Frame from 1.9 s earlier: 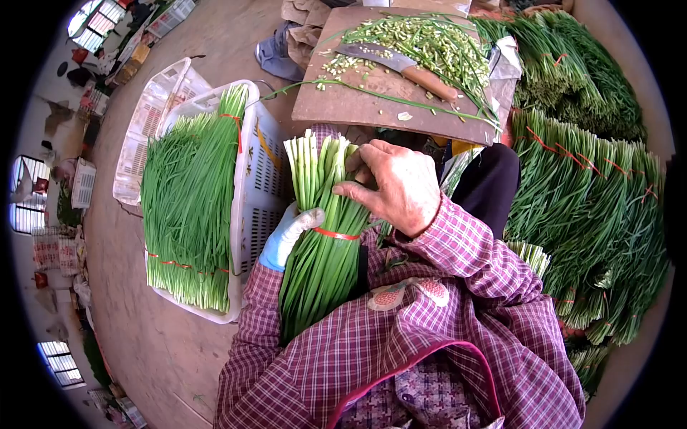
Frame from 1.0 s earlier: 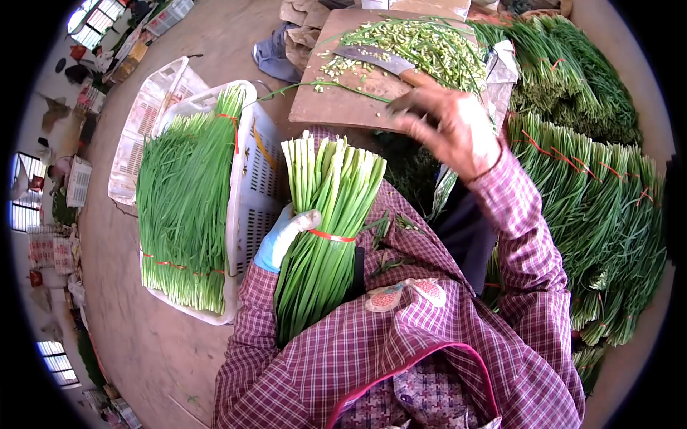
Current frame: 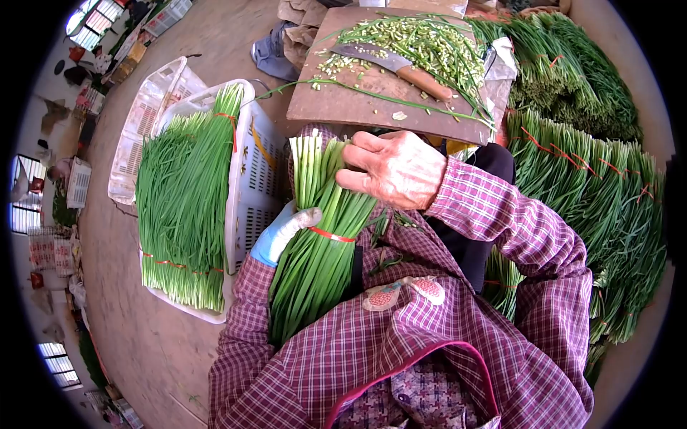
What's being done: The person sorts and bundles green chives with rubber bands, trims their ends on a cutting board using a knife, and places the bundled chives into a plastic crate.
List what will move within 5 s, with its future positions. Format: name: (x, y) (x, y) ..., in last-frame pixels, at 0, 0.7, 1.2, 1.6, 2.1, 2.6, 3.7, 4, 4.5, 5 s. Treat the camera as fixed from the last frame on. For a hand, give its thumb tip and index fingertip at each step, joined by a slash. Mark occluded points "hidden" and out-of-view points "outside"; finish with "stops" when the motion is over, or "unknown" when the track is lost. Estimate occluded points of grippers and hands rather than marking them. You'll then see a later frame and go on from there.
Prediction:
chive bundle with red band: (320, 236) (316, 252) (316, 252) (318, 251) (312, 249) (277, 230) (88, 255) (90, 226) (190, 153) (199, 168)
left hand: (317, 208)/(323, 191) (313, 233)/(319, 218) (310, 236)/(321, 221) (320, 231)/(328, 208) (303, 229)/(314, 213) (232, 211)/(264, 184) (32, 266)/(35, 244) (80, 201)/(67, 179) (186, 112)/(183, 106) (194, 127)/(194, 129)
right hand: (367, 186)/(358, 176) (360, 168)/(357, 143) (413, 81)/(406, 67) (349, 180)/(346, 165) (379, 160)/(370, 112) (410, 147)/(422, 93) (266, 293)/(242, 270) (261, 266)/(252, 250) (260, 219)/(255, 207) (257, 213)/(250, 203)

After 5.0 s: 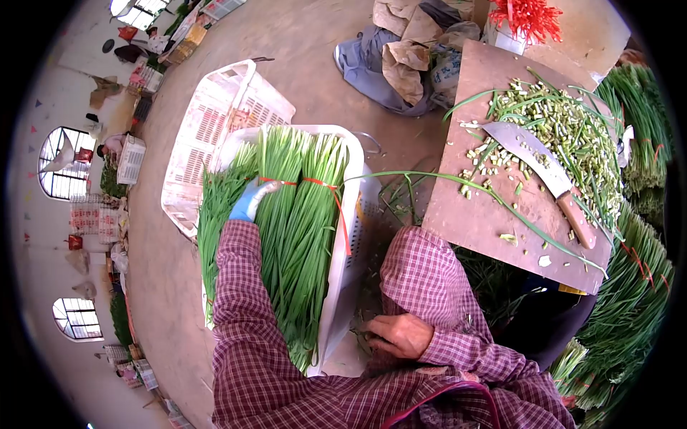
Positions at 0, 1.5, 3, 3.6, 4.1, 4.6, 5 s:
chive bundle with red band: (277, 214) hidden (301, 347) stops
chive bundle with red band: hidden (564, 422) (611, 294) (445, 310) (396, 305) (410, 335) (426, 338)
left hand: (276, 183)/(274, 177) (386, 158)/(382, 149) (590, 338)/(601, 301) (361, 339)/(366, 303) (320, 322)/(328, 300) (331, 351)/(336, 328) (337, 360)/(342, 334)
right hand: (372, 344)/(362, 328) (564, 383)/(574, 376) (582, 374)/(619, 309) (481, 372)/(476, 328) (568, 326)/(564, 261) (546, 368)/(562, 367) (577, 346)/(588, 331)

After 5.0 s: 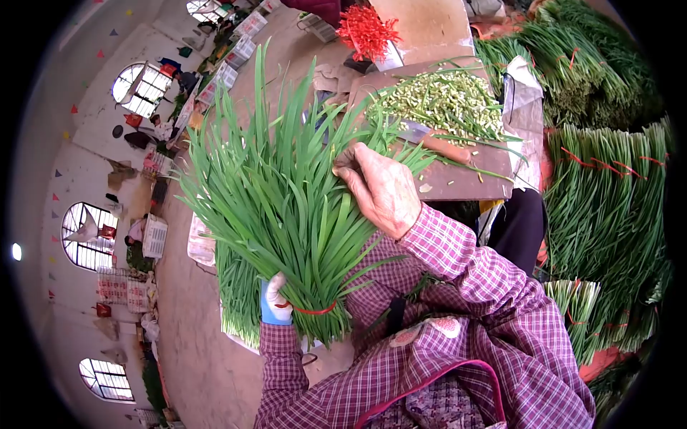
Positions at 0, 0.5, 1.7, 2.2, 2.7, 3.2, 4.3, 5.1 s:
chive bundle with red band: (295, 220) (294, 223) (304, 229) (311, 227) (312, 227) (329, 221) (354, 229) (361, 218)
left hand: (278, 278)/(282, 261) (279, 285)/(277, 260) (302, 278)/(300, 265) (306, 275)/(307, 265) (314, 274)/(312, 263) (325, 272)/(321, 261) (346, 274)/(342, 259) (350, 269)/(344, 254)
right hand: (345, 174)/(352, 164) (335, 191)/(344, 174) (332, 221)/(335, 206) (343, 205)/(341, 194) (319, 195)/(330, 182) (380, 101)/(367, 118) (294, 149)/(306, 124) (340, 126)/(333, 115)

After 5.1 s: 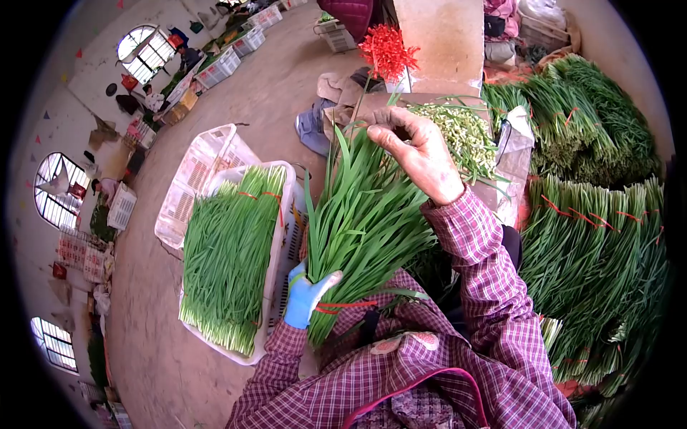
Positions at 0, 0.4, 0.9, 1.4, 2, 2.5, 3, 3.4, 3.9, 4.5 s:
chive bundle with red band: (356, 225) (362, 230) (367, 229) (370, 229) (369, 229) (287, 213) (307, 230) (288, 160) (247, 192) (220, 219)
left hand: (335, 274)/(330, 259) (340, 275)/(334, 257) (343, 276)/(335, 257) (341, 275)/(336, 258) (342, 274)/(336, 260) (257, 214)/(272, 204) (269, 189)/(299, 177) (232, 223)/(252, 218) (237, 195)/(226, 139) (202, 242)/(185, 166)
right hand: (373, 132)/(366, 121) (344, 155)/(354, 125) (349, 161)/(365, 156) (397, 146)/(388, 141) (388, 167)/(390, 171) (452, 163)/(473, 122) (323, 229)/(283, 197) (285, 176)/(304, 102) (246, 204)/(265, 149) (405, 163)/(383, 172)

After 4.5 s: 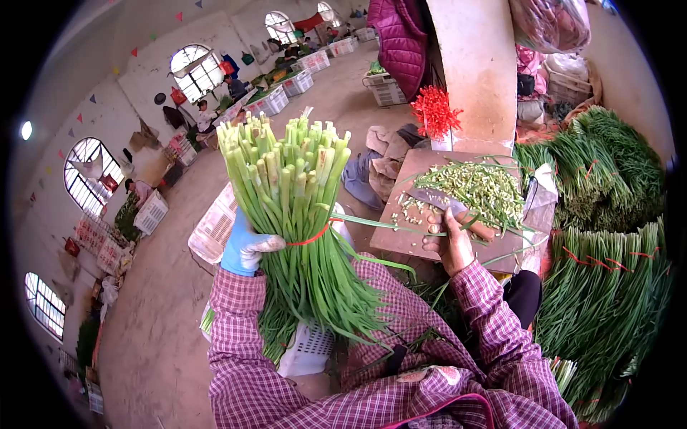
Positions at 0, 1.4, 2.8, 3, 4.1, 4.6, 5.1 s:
chive bundle with red band: (301, 231) (345, 246) (357, 224) (356, 224) (359, 225) (356, 225) (375, 241)
knife with wooden handle: (451, 207) (451, 207) (467, 210) (455, 229) (444, 219) (434, 220) (456, 208)
left hand: (284, 246)/(271, 180) (332, 255)/(350, 198) (419, 238)/(411, 200) (420, 234)/(411, 199) (421, 236)/(414, 205) (419, 235)/(411, 201) (389, 248)/(386, 199)
right hand: (451, 208)/(432, 216) (408, 282)/(406, 268) (473, 239)/(480, 230) (463, 261)/(471, 250) (448, 237)/(458, 232) (437, 238)/(447, 233) (466, 226)/(468, 210)

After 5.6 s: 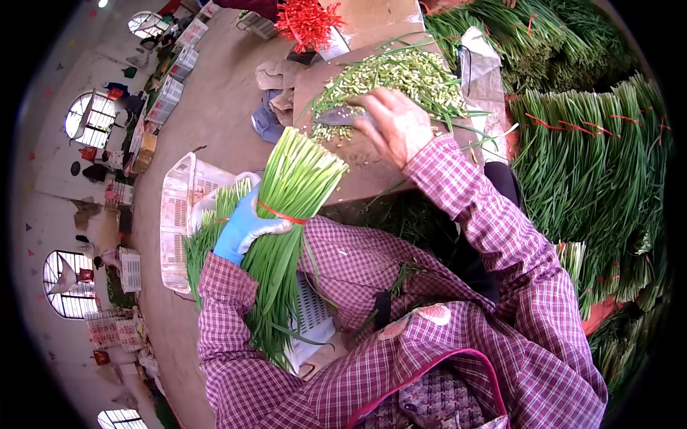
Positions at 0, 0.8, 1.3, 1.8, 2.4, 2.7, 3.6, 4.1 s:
chive bundle with red band: (279, 231) (292, 274) (307, 291) (210, 321) (204, 363) (208, 362) (248, 341) (256, 338)
left hand: (292, 225)/(282, 180) (276, 277)/(278, 236) (278, 292)/(304, 258) (180, 332)/(186, 287) (183, 380)/(185, 329) (183, 348)/(194, 316) (228, 354)/(231, 310) (244, 355)/(236, 308)
right hand: (353, 124)/(355, 103) (307, 236)/(309, 202) (324, 171)/(336, 184) (267, 364)/(237, 301) (198, 309)/(202, 299) (181, 330)/(184, 318) (244, 306)/(217, 293) (242, 292)/(243, 280)

